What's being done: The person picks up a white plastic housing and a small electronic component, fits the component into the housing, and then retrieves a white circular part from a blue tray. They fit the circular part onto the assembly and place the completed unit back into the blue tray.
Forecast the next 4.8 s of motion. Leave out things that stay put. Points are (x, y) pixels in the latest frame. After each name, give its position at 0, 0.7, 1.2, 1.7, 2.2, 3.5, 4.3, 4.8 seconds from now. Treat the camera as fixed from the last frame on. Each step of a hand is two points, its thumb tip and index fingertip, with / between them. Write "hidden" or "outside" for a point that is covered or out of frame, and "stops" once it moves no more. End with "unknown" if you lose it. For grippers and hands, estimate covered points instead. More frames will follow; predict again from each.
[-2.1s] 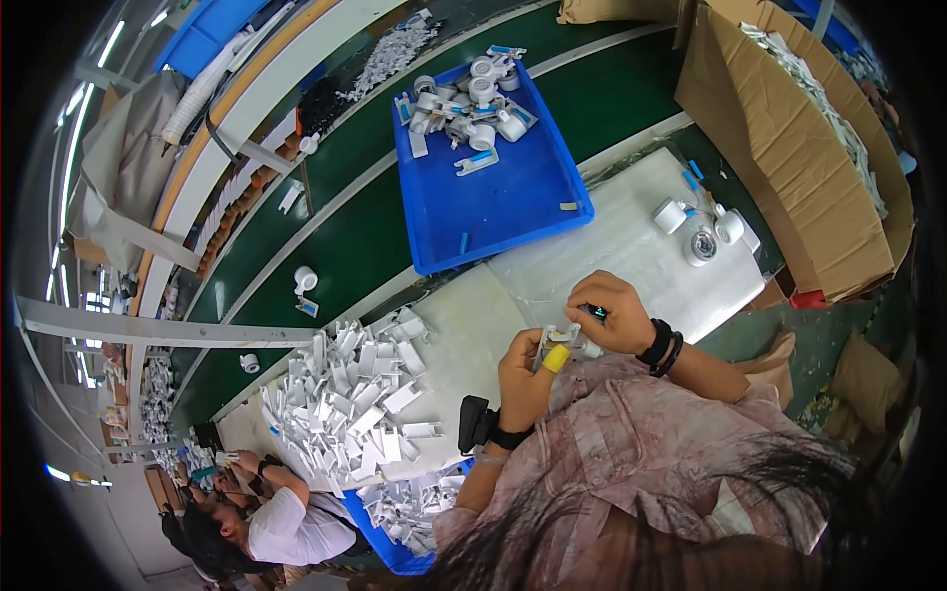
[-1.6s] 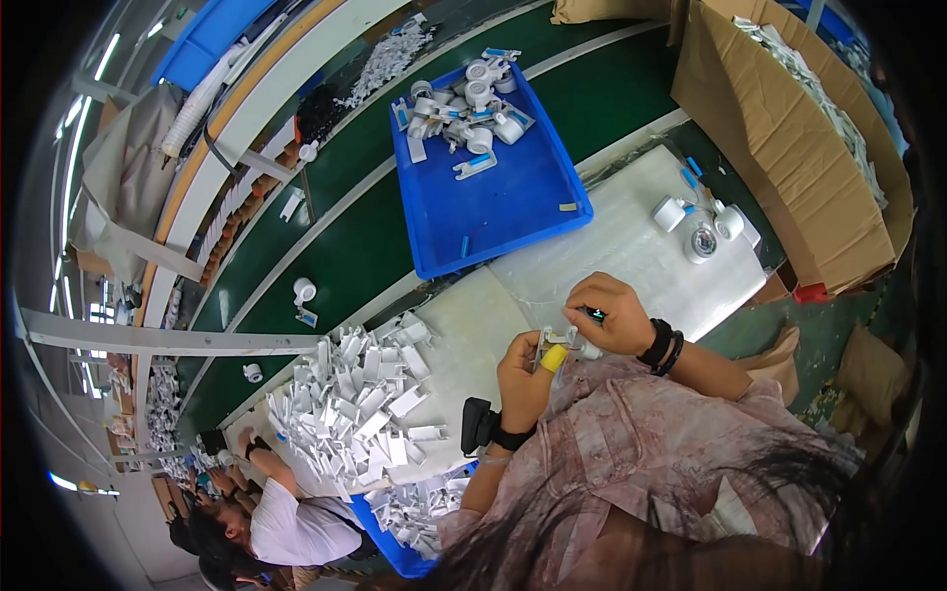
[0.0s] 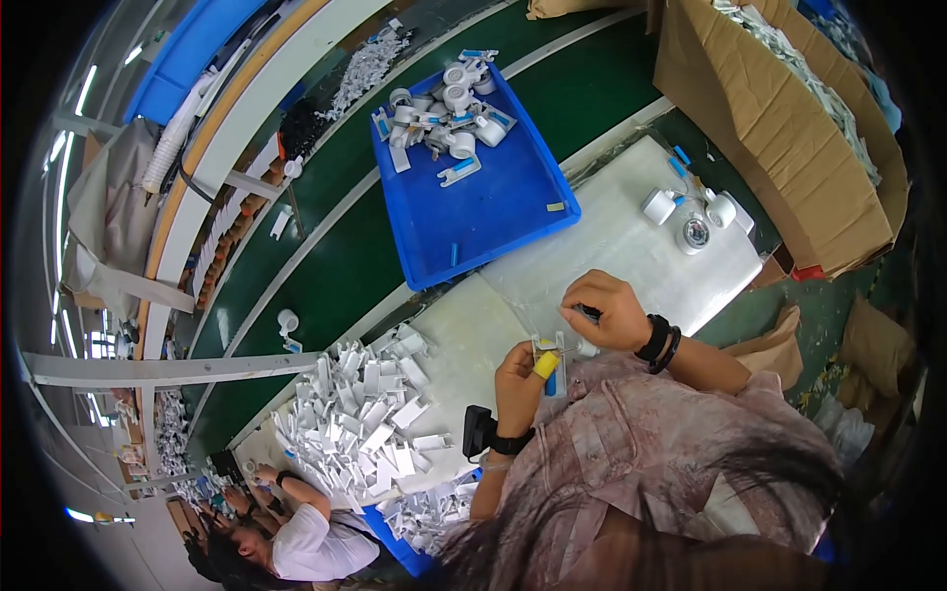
white mini fan assembly with blue battery: (559, 352) (313, 268) (278, 356) stops
white mini fan assembly with blue battery: (462, 157) (462, 157) (462, 157) (466, 178) (482, 285) (525, 327) (542, 335) (542, 337)
left hand: (551, 357)/(549, 344) (357, 300)/(364, 301) (394, 305)/(374, 297) (442, 315)/(436, 303) (499, 286)/(460, 262) (524, 329)/(529, 308) (543, 353)/(548, 326) (543, 351)/(548, 330)
right hand: (567, 311)/(571, 308) (548, 256)/(545, 248) (456, 151)/(445, 148) (465, 173)/(470, 170) (476, 272)/(483, 272) (557, 321)/(555, 315) (562, 341)/(559, 336) (561, 343)/(559, 337)

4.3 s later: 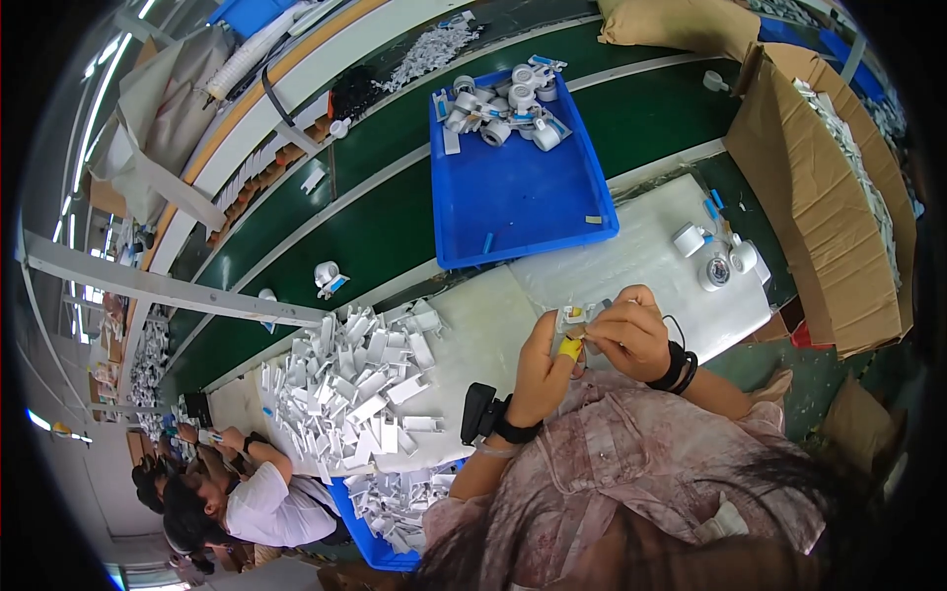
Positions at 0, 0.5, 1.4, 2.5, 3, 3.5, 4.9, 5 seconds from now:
white mini fan assembly with blue battery: (577, 325) (577, 327) (567, 326) (567, 334) (567, 335) (565, 338) (380, 251) (357, 257)
left hand: (569, 345)/(579, 321) (572, 343)/(579, 324) (563, 330)/(570, 322) (549, 349)/(544, 336) (551, 350)/(547, 336) (550, 353)/(548, 341) (385, 266)/(361, 263) (389, 273)/(368, 266)
right hand: (591, 336)/(593, 329) (591, 337)/(593, 329) (582, 338)/(587, 326) (583, 333)/(588, 301) (582, 335)/(586, 305) (581, 338)/(584, 307) (538, 138)/(548, 123) (536, 141)/(546, 128)

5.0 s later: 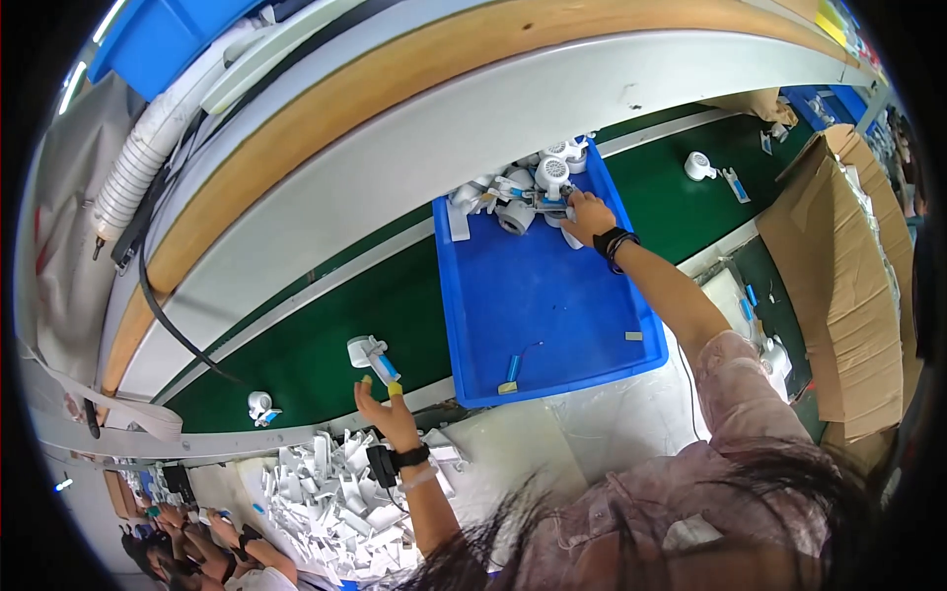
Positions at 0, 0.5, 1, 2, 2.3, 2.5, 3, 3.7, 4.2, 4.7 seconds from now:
white mini fan assembly with blue battery: (571, 225) (594, 327) (678, 432) (702, 400) (707, 393) stops
white mini fan assembly with blue battery: (706, 168) (706, 168) (706, 168) (706, 168) (706, 168) (706, 168) (706, 168) (654, 192) (704, 285) (621, 527)
left hand: (389, 390)/(363, 382) (472, 435)/(466, 419) (578, 449)/(576, 426) (781, 352)/(779, 347) (827, 376)/(823, 371) (830, 383)/(826, 379) (568, 461)/(575, 449) (540, 452)/(550, 443) (562, 468)/(566, 453) (620, 511)/(599, 463)
right hand: (559, 224)/(569, 206) (592, 295)/(585, 296) (669, 390)/(667, 402) (734, 325)/(736, 322) (745, 344)/(747, 338) (764, 321)/(763, 313) (729, 234)/(730, 225) (664, 177)/(668, 187) (709, 246)/(699, 237) (634, 503)/(622, 496)

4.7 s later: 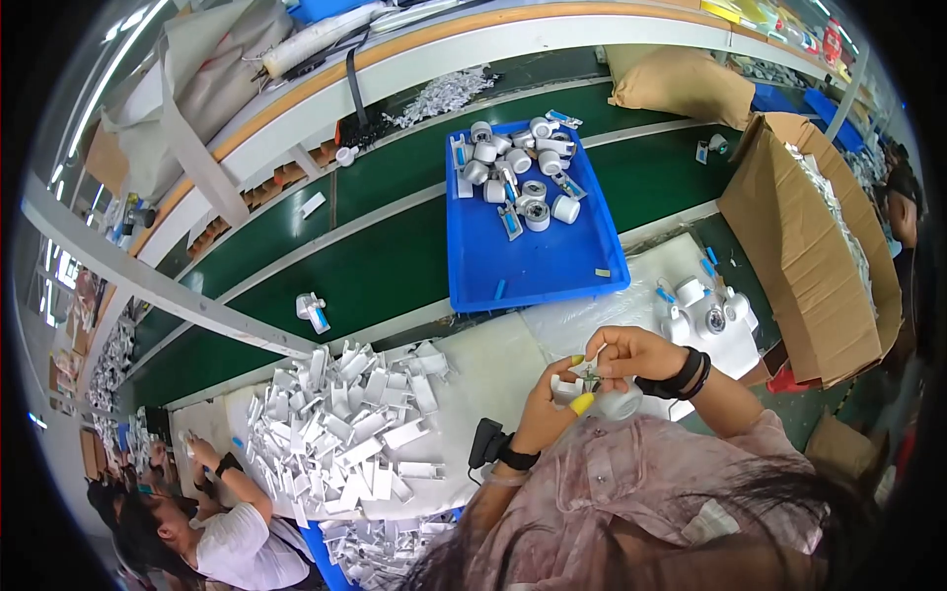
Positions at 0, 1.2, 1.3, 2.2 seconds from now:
left hand: (593, 402)/(571, 351) (577, 411)/(581, 379) (579, 413)/(582, 380) (589, 416)/(594, 386)
right hand: (602, 368)/(590, 363) (602, 405)/(607, 399) stops

